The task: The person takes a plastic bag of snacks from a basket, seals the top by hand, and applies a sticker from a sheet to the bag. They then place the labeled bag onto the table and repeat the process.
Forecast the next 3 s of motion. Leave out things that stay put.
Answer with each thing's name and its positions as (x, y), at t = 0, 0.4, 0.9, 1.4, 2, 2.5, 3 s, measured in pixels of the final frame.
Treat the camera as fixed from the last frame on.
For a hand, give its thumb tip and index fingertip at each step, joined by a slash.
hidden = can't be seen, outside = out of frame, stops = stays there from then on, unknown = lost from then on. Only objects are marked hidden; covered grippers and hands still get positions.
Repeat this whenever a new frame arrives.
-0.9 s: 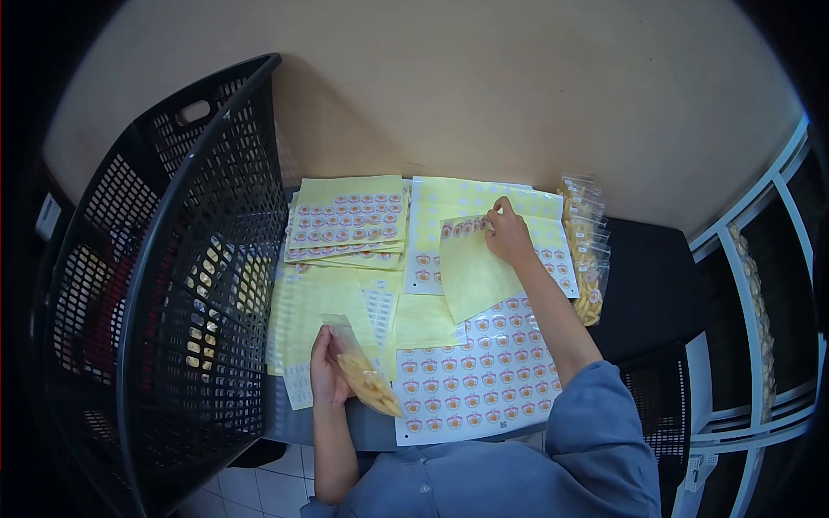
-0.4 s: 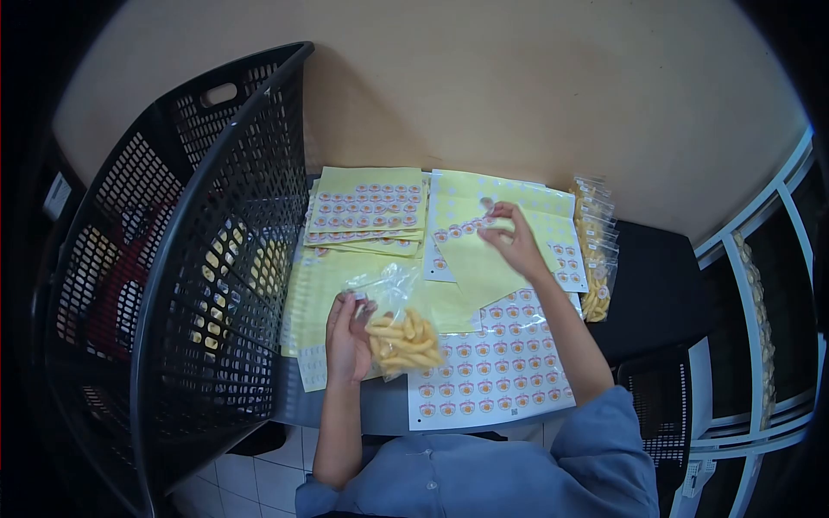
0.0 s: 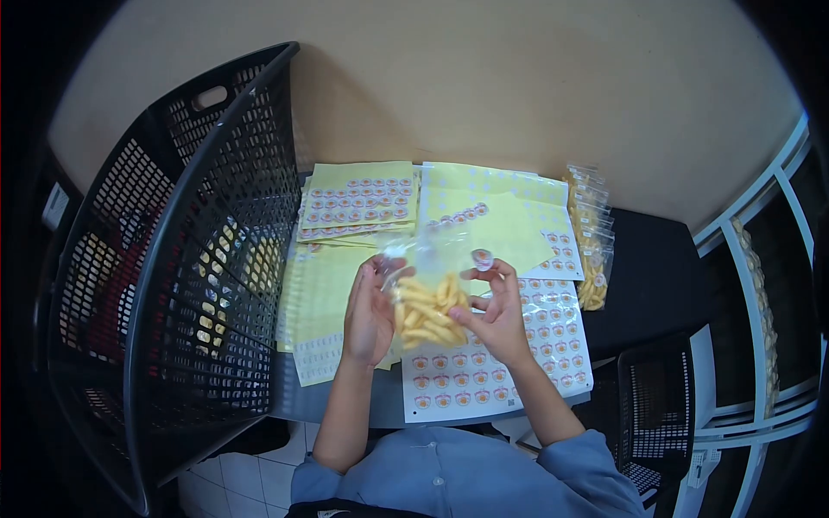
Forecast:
clear bag of yellow snacks: (429, 293) (464, 287) (496, 296) (484, 302) (471, 295) (475, 291) (498, 292)
round pink and white sticker: (482, 259) (540, 282) (525, 295) (504, 308) (484, 303) (479, 303) (502, 310)
left hand: (377, 272)/(389, 260) (466, 312)/(457, 283) (495, 316)/(488, 292) (487, 324)/(484, 300) (471, 317)/(469, 294) (476, 311)/(467, 288) (498, 322)/(486, 293)
right hand: (450, 315)/(478, 264) (530, 290)/(539, 281) (537, 293)/(530, 278) (510, 300)/(491, 273) (492, 298)/(482, 267) (490, 304)/(490, 271) (516, 316)/(511, 293)

